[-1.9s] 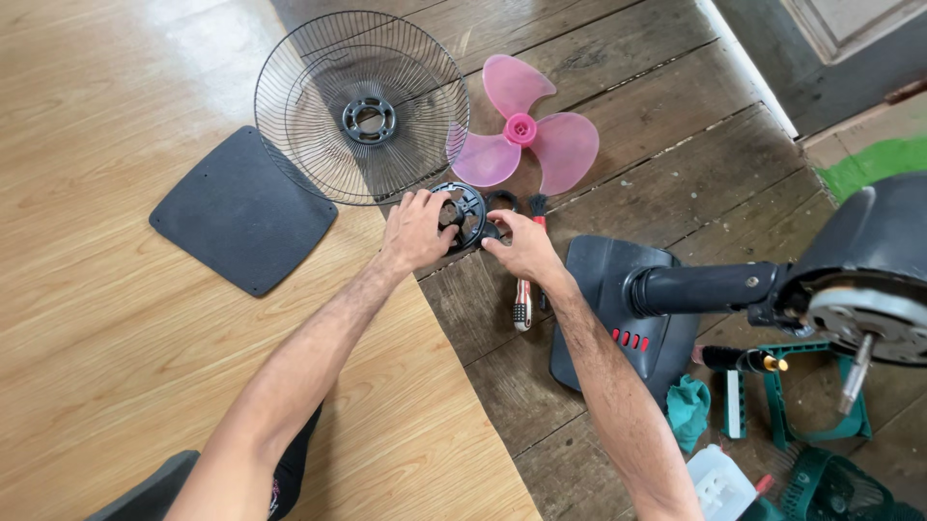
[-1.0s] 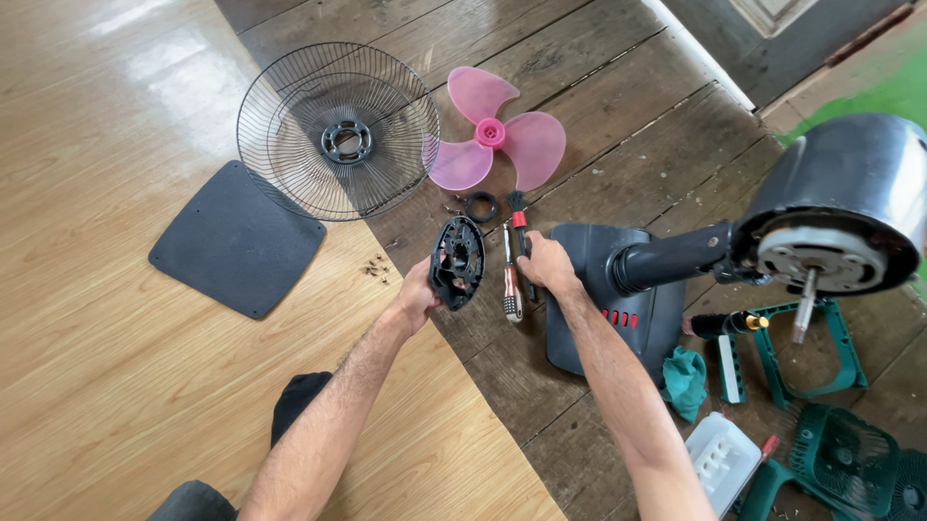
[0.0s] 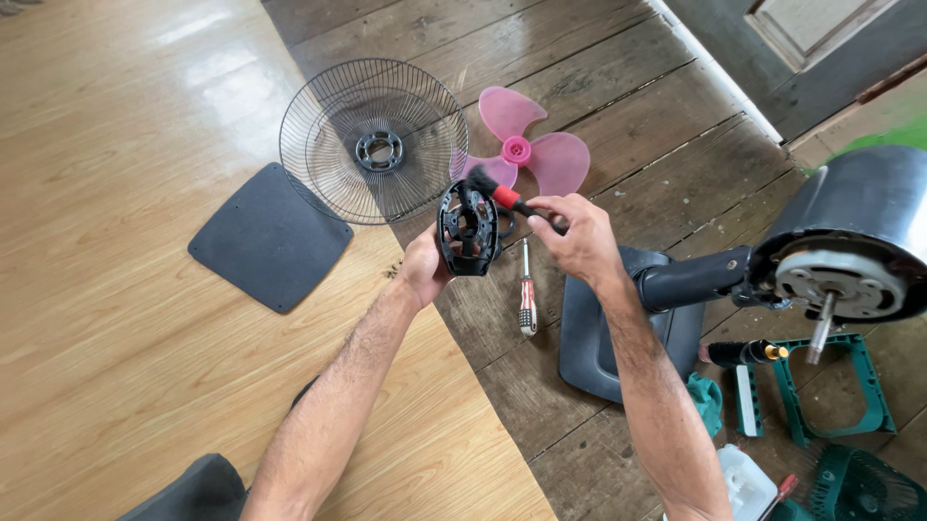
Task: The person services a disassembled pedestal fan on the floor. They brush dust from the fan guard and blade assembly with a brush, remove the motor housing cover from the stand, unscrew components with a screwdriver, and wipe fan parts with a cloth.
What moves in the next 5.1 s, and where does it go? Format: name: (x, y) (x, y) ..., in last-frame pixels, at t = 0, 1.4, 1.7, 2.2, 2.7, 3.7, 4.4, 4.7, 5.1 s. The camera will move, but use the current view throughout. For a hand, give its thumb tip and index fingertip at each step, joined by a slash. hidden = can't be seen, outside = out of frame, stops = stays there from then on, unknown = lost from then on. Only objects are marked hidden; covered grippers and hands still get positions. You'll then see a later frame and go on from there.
round black plastic motor cover: (468, 227) (494, 194) (508, 183) (506, 157) (496, 149) (543, 185) (545, 195) (546, 180) (538, 177)
black brush with red collar: (526, 210) (593, 209) (594, 218) (613, 216) (606, 228) (653, 210) (587, 236) (590, 238) (572, 253)
left hand: (445, 220)/(469, 220) (467, 186)/(496, 176) (478, 176)/(499, 153) (477, 159)/(502, 141) (469, 156)/(501, 139) (512, 173)/(541, 157) (525, 176)/(545, 156) (520, 172)/(541, 154) (511, 165)/(537, 151)
right hand: (534, 223)/(533, 203) (598, 229)/(599, 205) (605, 237)/(605, 215) (620, 241)/(621, 215) (614, 247)/(615, 225) (657, 230)/(663, 206) (591, 255)/(595, 233) (591, 258)/(597, 235) (580, 270)/(581, 249)

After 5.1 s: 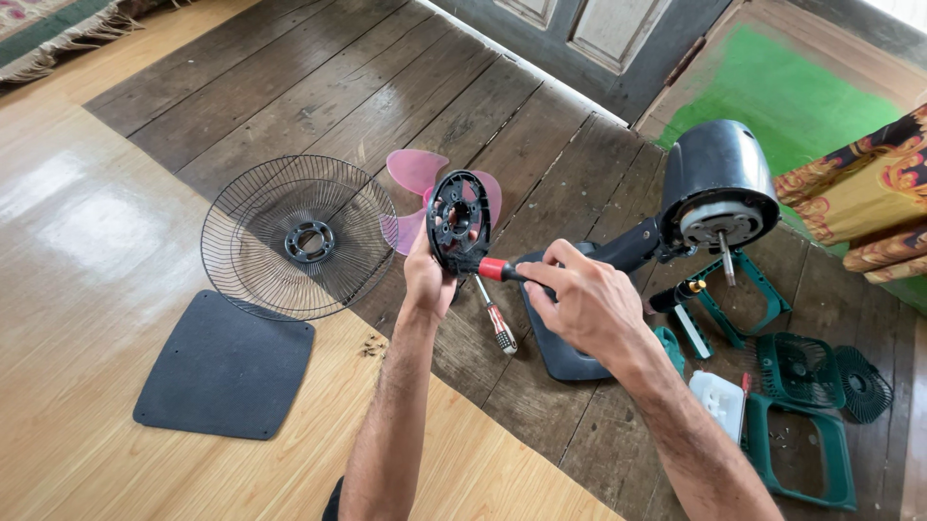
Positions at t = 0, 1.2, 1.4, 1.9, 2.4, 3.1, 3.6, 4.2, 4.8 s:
round black plastic motor cover: (459, 221) (464, 224) (484, 232) (485, 231) (477, 226) (461, 219) (455, 216) (486, 227) (499, 237)
black brush with red collar: (516, 275) (572, 227) (542, 230) (564, 224) (563, 216) (558, 235) (559, 234) (597, 230) (584, 231)
left hand: (433, 220)/(449, 200) (440, 227)/(453, 207) (456, 235)/(467, 212) (468, 237)/(473, 200) (475, 246)/(468, 199) (437, 228)/(448, 204) (425, 223)/(446, 198) (498, 246)/(462, 191) (506, 266)/(493, 219)
right hand: (531, 287)/(524, 270) (579, 246)/(577, 222) (553, 247)/(552, 224) (575, 240)/(572, 216) (570, 233)/(569, 209) (566, 250)/(564, 232) (571, 253)/(567, 235) (612, 249)/(607, 225) (602, 244)/(596, 227)

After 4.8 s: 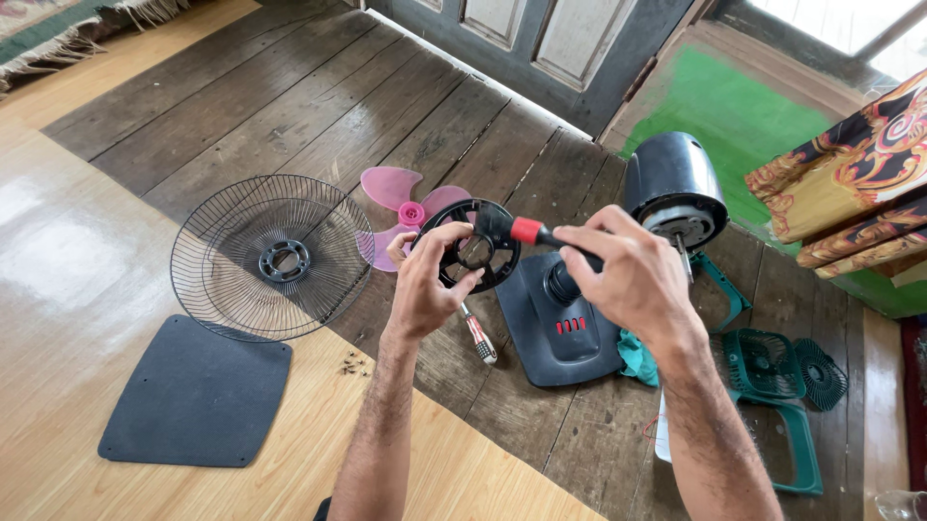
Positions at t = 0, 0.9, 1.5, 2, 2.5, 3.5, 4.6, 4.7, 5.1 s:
round black plastic motor cover: (472, 247) (464, 249) (459, 245) (452, 243) (444, 238) (426, 225) (439, 225) (461, 232) (489, 237)
black brush with red collar: (552, 239) (559, 231) (542, 249) (535, 256) (528, 274) (522, 264) (527, 239) (523, 232) (544, 220)
left hand: (480, 275)/(466, 230) (476, 273)/(469, 259) (473, 268)/(463, 255) (470, 266)/(454, 253) (462, 257)/(443, 249) (446, 237)/(420, 231) (451, 235)/(422, 226) (472, 245)/(441, 233) (490, 252)/(460, 229)
right hand: (569, 250)/(562, 234) (565, 242)/(564, 231) (551, 267)/(547, 252) (544, 269)/(542, 256) (537, 289)/(534, 275) (530, 285)/(526, 265) (529, 256)/(539, 226) (519, 250)/(528, 231) (526, 243)/(526, 250)

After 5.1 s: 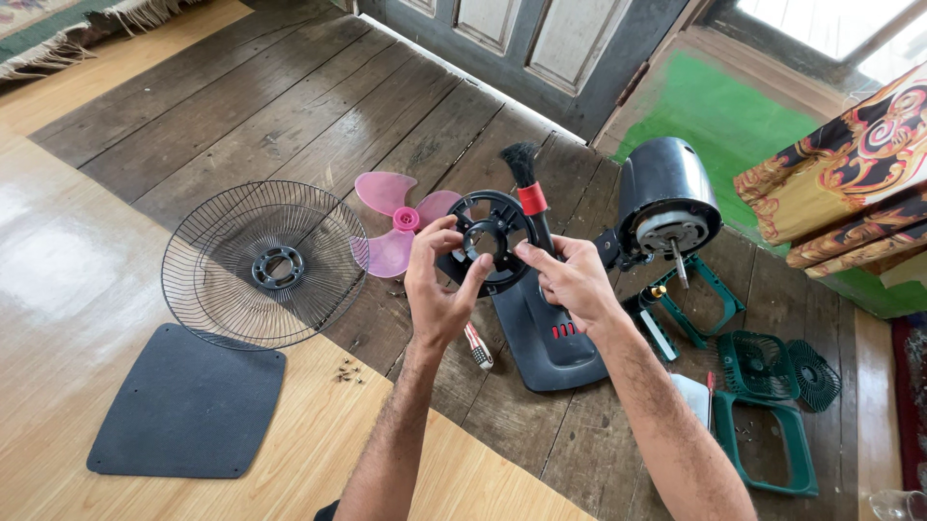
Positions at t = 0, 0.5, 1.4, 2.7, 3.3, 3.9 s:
round black plastic motor cover: (485, 243) (494, 243) (465, 259) (450, 251) (434, 251) (420, 237)
black brush with red collar: (540, 226) (555, 217) (513, 248) (523, 236) (474, 294) (506, 286)
left hand: (487, 258)/(457, 235) (438, 235)/(428, 223) (417, 239)/(440, 244) (414, 239)/(428, 246) (371, 235)/(415, 230) (372, 233)/(384, 232)
right hand: (522, 248)/(523, 255) (535, 237)/(533, 249) (521, 257)/(518, 235) (525, 249)/(524, 228) (488, 306)/(477, 283) (506, 296)/(502, 280)

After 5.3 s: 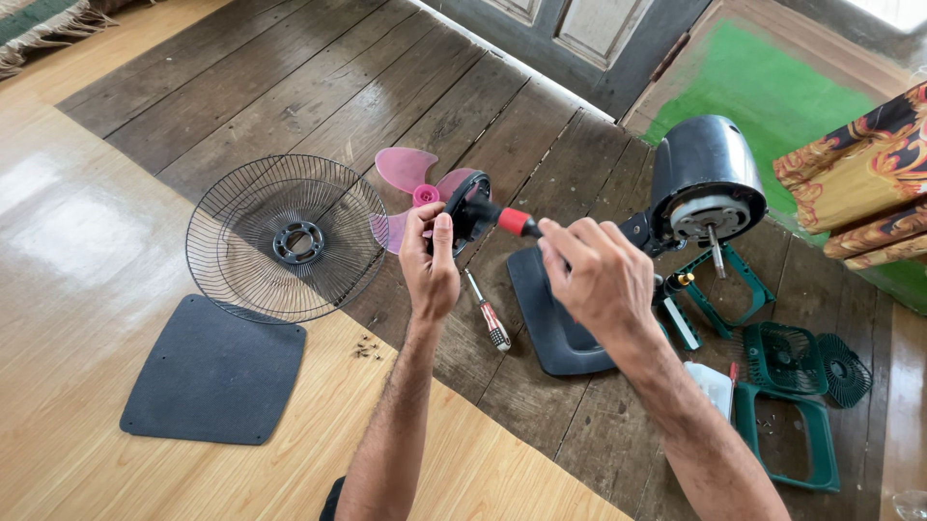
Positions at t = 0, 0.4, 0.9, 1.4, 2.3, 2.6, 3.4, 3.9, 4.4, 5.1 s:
round black plastic motor cover: (466, 214) (466, 222) (463, 228) (468, 229) (439, 213) (441, 213) (431, 213) (432, 217) (454, 228) (454, 233)
black brush with red collar: (537, 232) (571, 219) (565, 218) (563, 218) (516, 257) (536, 241) (559, 232) (542, 222) (528, 218) (523, 214)
left hand: (442, 218)/(448, 212) (422, 219)/(436, 217) (418, 222)/(432, 220) (420, 221)/(434, 220) (385, 217)/(404, 216) (384, 216)/(404, 216) (371, 216)/(393, 216) (375, 219)/(395, 218) (411, 220)/(425, 219) (428, 223)/(434, 222)
right hand: (546, 243)/(548, 223) (576, 232)/(579, 215) (564, 238)/(568, 220) (566, 238)/(569, 215) (517, 272)/(519, 249) (541, 263)/(544, 239) (562, 250)/(565, 233) (552, 238)/(553, 217) (542, 235)/(541, 216) (540, 233)/(539, 212)

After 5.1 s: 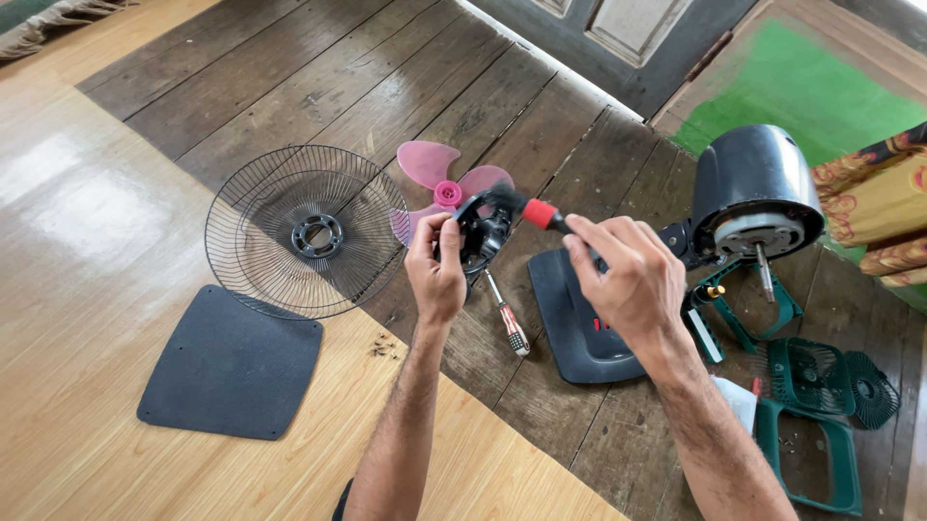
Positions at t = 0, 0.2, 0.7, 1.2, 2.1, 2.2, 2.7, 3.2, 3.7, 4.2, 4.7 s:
round black plastic motor cover: (478, 234) (473, 237) (427, 231) (435, 245) (471, 247) (478, 245) (573, 232) (702, 238) (715, 274) (698, 264) (701, 232)
black brush with red collar: (563, 226) (545, 230) (532, 259) (506, 279) (519, 287) stops
left hand: (452, 223)/(458, 222) (449, 226)/(456, 226) (382, 230)/(394, 230) (399, 245)/(409, 244) (433, 244)/(443, 242) (441, 241)/(451, 239) (512, 228)/(529, 221) (641, 237)/(645, 223) (673, 277)/(659, 267) (659, 271)/(642, 259) (655, 240)/(649, 221)
right hand: (571, 241)/(572, 219) (556, 244)/(555, 224) (535, 271)/(538, 260) (505, 289)/(511, 283) (506, 272)/(510, 255) (513, 258)/(518, 241) (612, 246)/(614, 219) (754, 252)/(754, 221) (759, 287)/(754, 270) (737, 276)/(734, 253) (741, 247)/(751, 234)

